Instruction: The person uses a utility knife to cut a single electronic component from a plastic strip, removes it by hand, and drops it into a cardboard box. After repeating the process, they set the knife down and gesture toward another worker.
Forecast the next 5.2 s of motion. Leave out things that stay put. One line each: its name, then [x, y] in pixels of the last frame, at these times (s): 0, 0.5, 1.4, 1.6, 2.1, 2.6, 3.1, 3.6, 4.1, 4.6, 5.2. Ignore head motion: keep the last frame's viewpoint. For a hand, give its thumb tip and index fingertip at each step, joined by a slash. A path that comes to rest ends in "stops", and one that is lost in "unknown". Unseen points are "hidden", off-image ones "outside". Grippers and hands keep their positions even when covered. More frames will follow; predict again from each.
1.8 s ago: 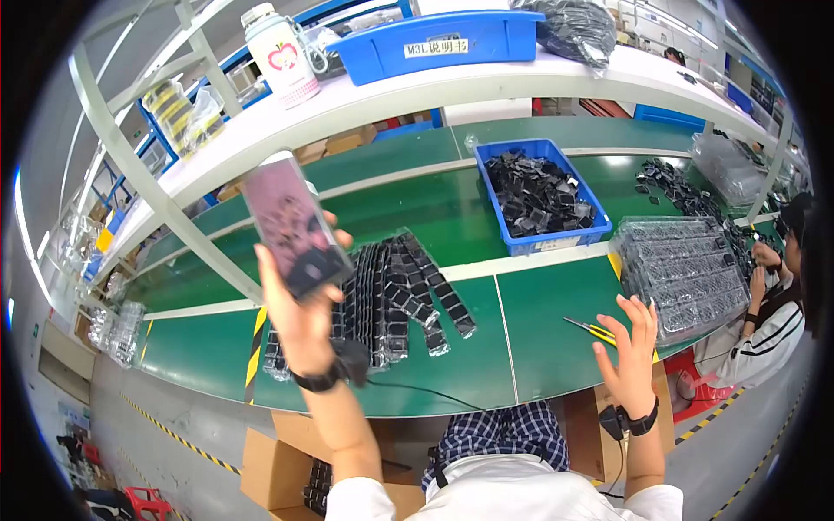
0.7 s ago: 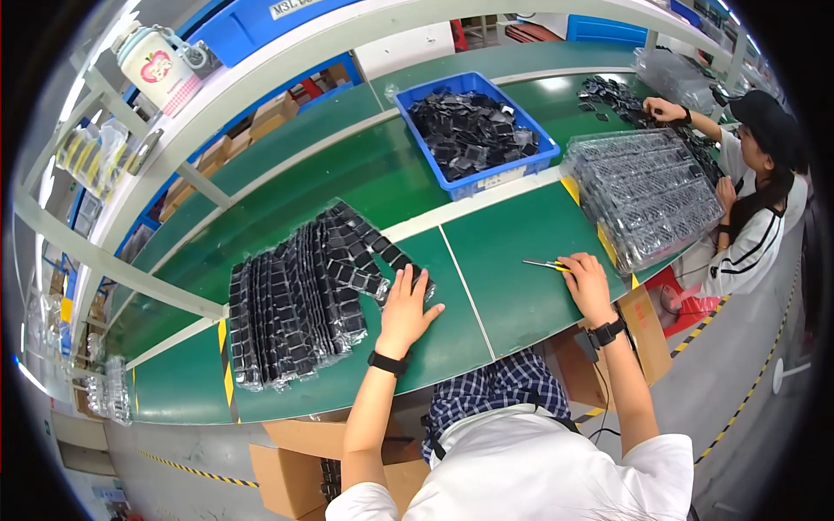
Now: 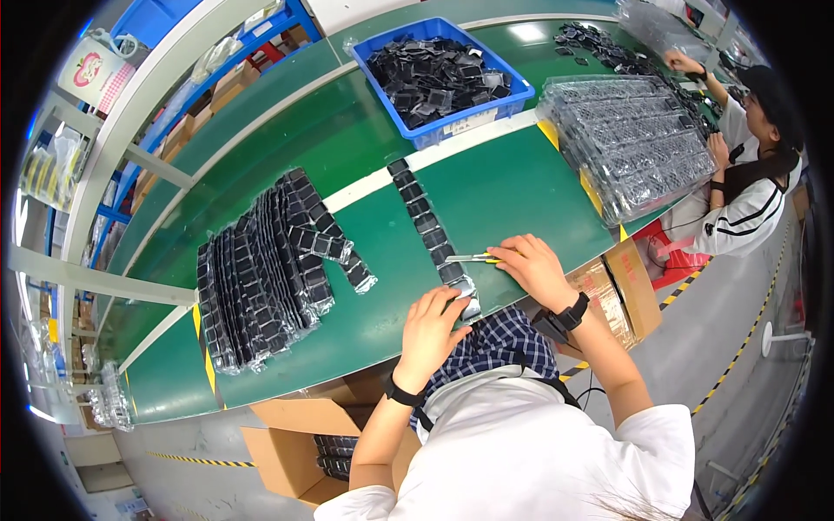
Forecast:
yellow utility knife: [486, 258] [490, 281] [483, 267] [489, 272] [484, 258] [484, 260] [484, 262] [486, 264] [488, 265] [488, 252] [479, 256]
left hand: [466, 331]/[468, 297] [454, 294]/[451, 284] [455, 285]/[451, 278] [454, 284]/[449, 277] [427, 291]/[412, 269] [454, 286]/[453, 275] [449, 271]/[444, 264] [452, 273]/[447, 266] [452, 273]/[447, 267] [418, 287]/[413, 279] [454, 292]/[451, 277]
right hand: [501, 267]/[492, 250] [497, 287]/[487, 275] [486, 279]/[473, 272] [495, 280]/[483, 275] [501, 261]/[489, 252] unknown

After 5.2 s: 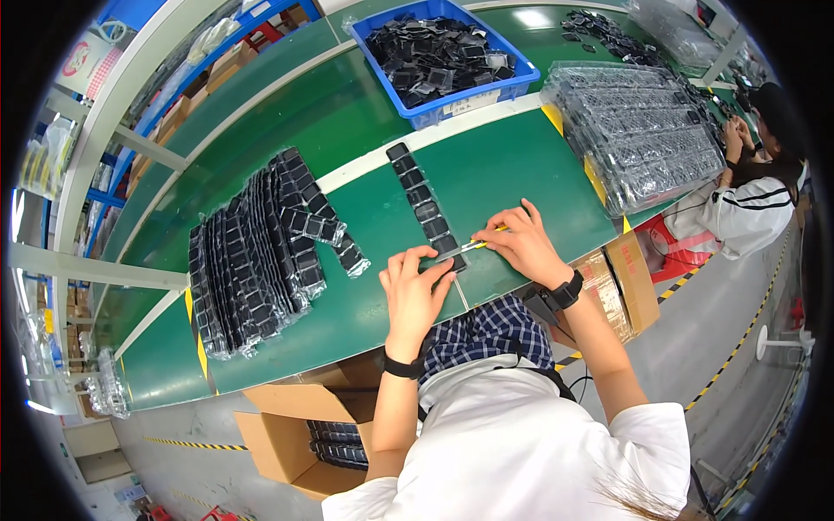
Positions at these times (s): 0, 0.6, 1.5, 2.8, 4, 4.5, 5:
plastic strip of black components: [425, 204] [427, 210] [434, 209] [432, 216] [430, 216] [431, 216] [432, 223]
left hand: [451, 278]/[448, 263] [445, 260]/[439, 252] [412, 274]/[408, 268] [446, 256]/[440, 248] [430, 286]/[415, 246] [450, 272]/[449, 259] [441, 257]/[437, 251]
right hand: [489, 248]/[478, 239] [491, 256]/[480, 249] [505, 242]/[491, 232] [485, 249]/[473, 242] [486, 233]/[472, 225] [490, 243]/[477, 234] [489, 255]/[476, 247]

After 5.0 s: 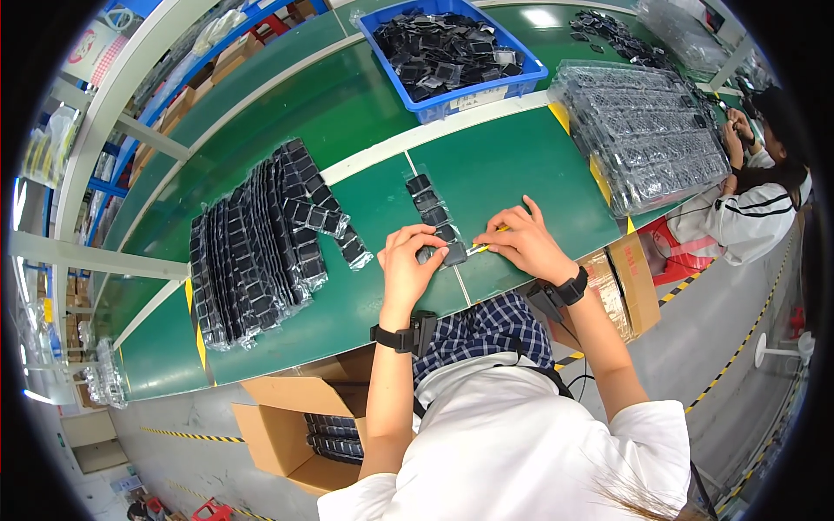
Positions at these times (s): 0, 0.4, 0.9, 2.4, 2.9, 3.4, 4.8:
yellow utility knife: [483, 245] [474, 239] [498, 233] [479, 241] [476, 240] [485, 241] [477, 228]
left hand: [443, 252]/[439, 246] [440, 253]/[436, 246] [409, 248]/[406, 243] [441, 252]/[437, 244] [441, 249]/[436, 242] [444, 249]/[439, 241] [421, 273]/[405, 221]
right hand: [492, 251]/[479, 243] [481, 242]/[468, 238] [510, 237]/[496, 230] [487, 247]/[474, 239] [483, 246]/[472, 238] [495, 247]/[482, 239] [491, 229]/[477, 222]

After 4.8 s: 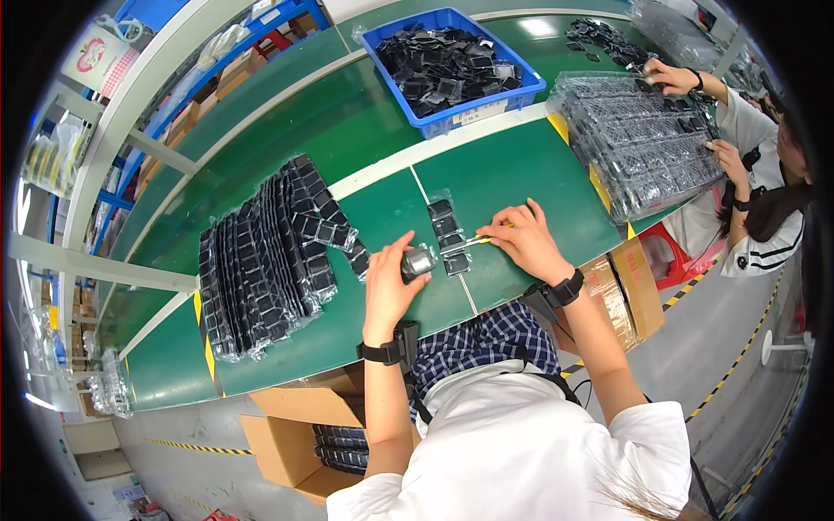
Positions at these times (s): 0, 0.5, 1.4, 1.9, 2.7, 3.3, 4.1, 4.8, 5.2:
yellow utility knife: [482, 240] [481, 243] [479, 248] [504, 250] [502, 238] [485, 234] [482, 247] [480, 244] [505, 246]
left hand: [429, 285]/[412, 234] [455, 278]/[456, 263] [450, 258]/[447, 251] [444, 253]/[440, 247] [443, 249]/[437, 244] [406, 248]/[399, 241] [446, 254]/[445, 246] stops

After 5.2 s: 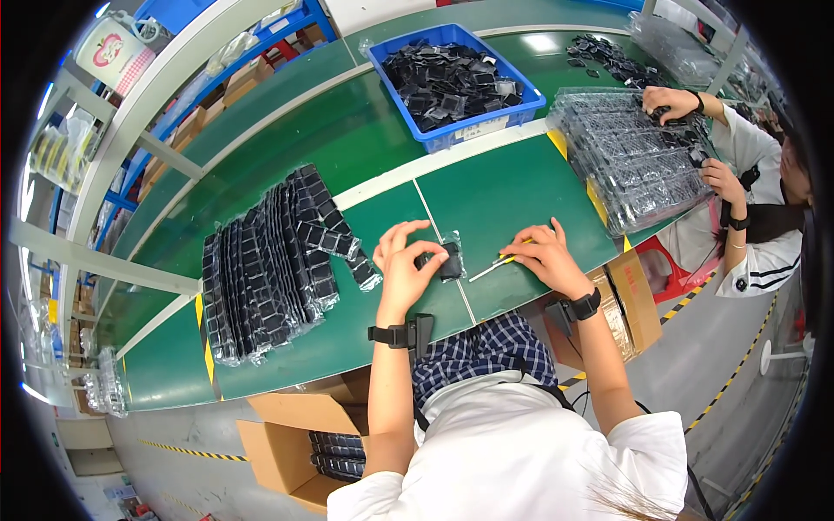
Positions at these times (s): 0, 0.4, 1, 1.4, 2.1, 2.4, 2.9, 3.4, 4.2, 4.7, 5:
yellow utility knife: [504, 258] [482, 250] [480, 250] [483, 263] [501, 260] [512, 246] [512, 244] [512, 244] [509, 244] [499, 248] [510, 245]
stack of cut black components: [414, 267] [414, 267] hidden hidden hidden hidden [411, 262] [415, 266] [428, 175] [410, 78] hidden
left hand: [444, 260]/[440, 254] [405, 256]/[400, 252] [451, 281]/[451, 268] [447, 264]/[441, 259] [446, 267]/[441, 260] [456, 281]/[448, 263] [405, 269]/[397, 249] [417, 296]/[436, 254] [435, 190]/[438, 172] [425, 80]/[410, 61] [424, 270]/[417, 241]
right hand: [517, 260]/[505, 254] [498, 254]/[484, 243] [490, 255]/[476, 246] [490, 267]/[478, 258] [513, 262]/[499, 258] [524, 248]/[513, 241] [527, 245]/[516, 235] [526, 244]/[515, 235] [522, 246]/[514, 236] [510, 251]/[501, 243] [525, 246]/[515, 237]

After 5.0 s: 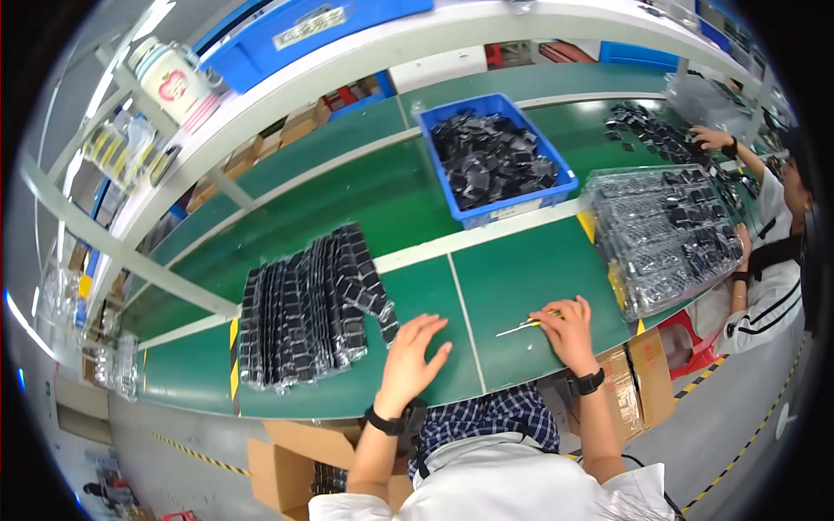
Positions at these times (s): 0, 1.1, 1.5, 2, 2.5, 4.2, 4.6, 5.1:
yellow utility knife: [529, 323] [510, 337] [510, 357] [514, 363] [510, 360] [512, 353] [508, 351] [528, 341]
second plastic strip of black components: [374, 283] [471, 303] stops
left hand: [445, 340]/[441, 314] [482, 404]/[486, 374] [476, 373]/[474, 363] [482, 368]/[478, 358] [479, 367]/[476, 359] [481, 352]/[475, 348] [481, 351]/[475, 348] [444, 351]/[440, 347]
right hand: [543, 325]/[535, 316] [523, 339]/[514, 328] [522, 360]/[512, 349] [522, 365]/[510, 359] [517, 364]/[506, 358] [519, 357]/[509, 349] [516, 354]/[505, 347] [541, 345]/[530, 336]

